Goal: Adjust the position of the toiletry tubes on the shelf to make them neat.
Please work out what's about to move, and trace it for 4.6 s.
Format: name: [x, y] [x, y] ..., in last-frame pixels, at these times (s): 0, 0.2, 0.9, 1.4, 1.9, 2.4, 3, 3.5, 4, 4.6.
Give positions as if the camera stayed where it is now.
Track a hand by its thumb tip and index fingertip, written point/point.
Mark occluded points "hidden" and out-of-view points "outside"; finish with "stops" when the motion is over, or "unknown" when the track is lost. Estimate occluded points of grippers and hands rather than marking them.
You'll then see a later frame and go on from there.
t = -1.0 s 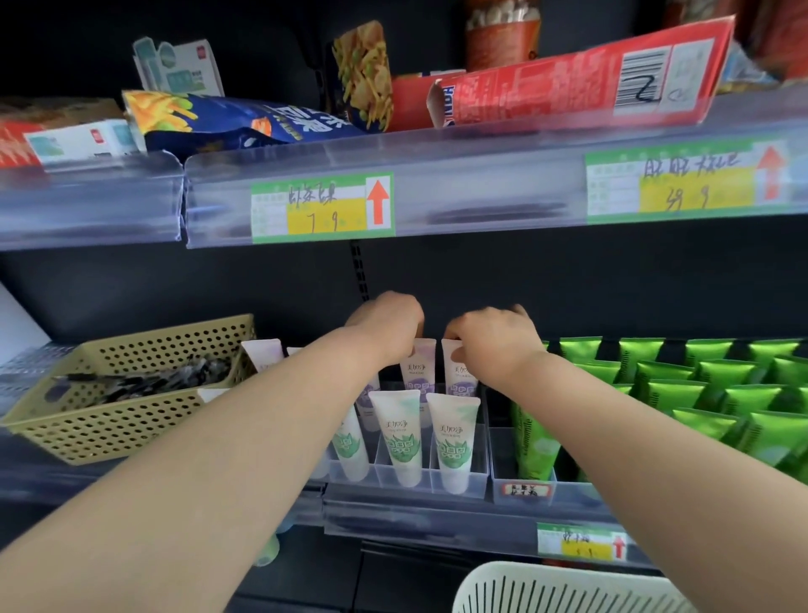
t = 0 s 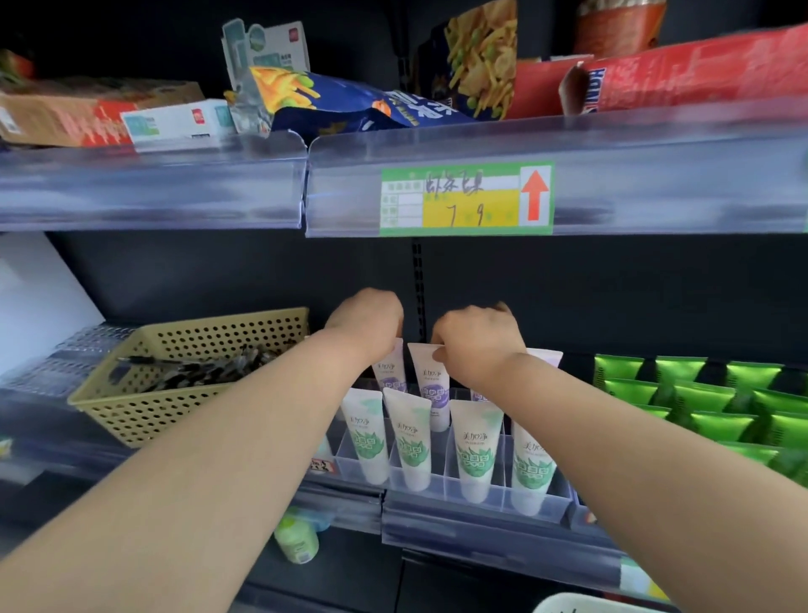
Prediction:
pale lilac tube with purple label: [391, 373] [391, 373] [341, 374] [349, 372] [393, 376] stops
pale lilac tube with purple label: [432, 382] [435, 381] [390, 373] [390, 373] [440, 382] stops
left hand: [383, 335]/[390, 332] [385, 340]/[394, 338] [321, 340]/[334, 341] [330, 335]/[344, 331] [393, 341]/[402, 318] [546, 411]/[550, 403] [640, 576]/[656, 569] [606, 583]/[653, 551] outside/[633, 552] outside/[655, 549]
right hand: [437, 342]/[440, 337] [440, 344]/[445, 338] [392, 353]/[388, 330] [396, 349]/[391, 329] [452, 358]/[433, 335] [639, 450]/[585, 410] outside outside/[727, 580] outside/[725, 574] outside/[720, 563]

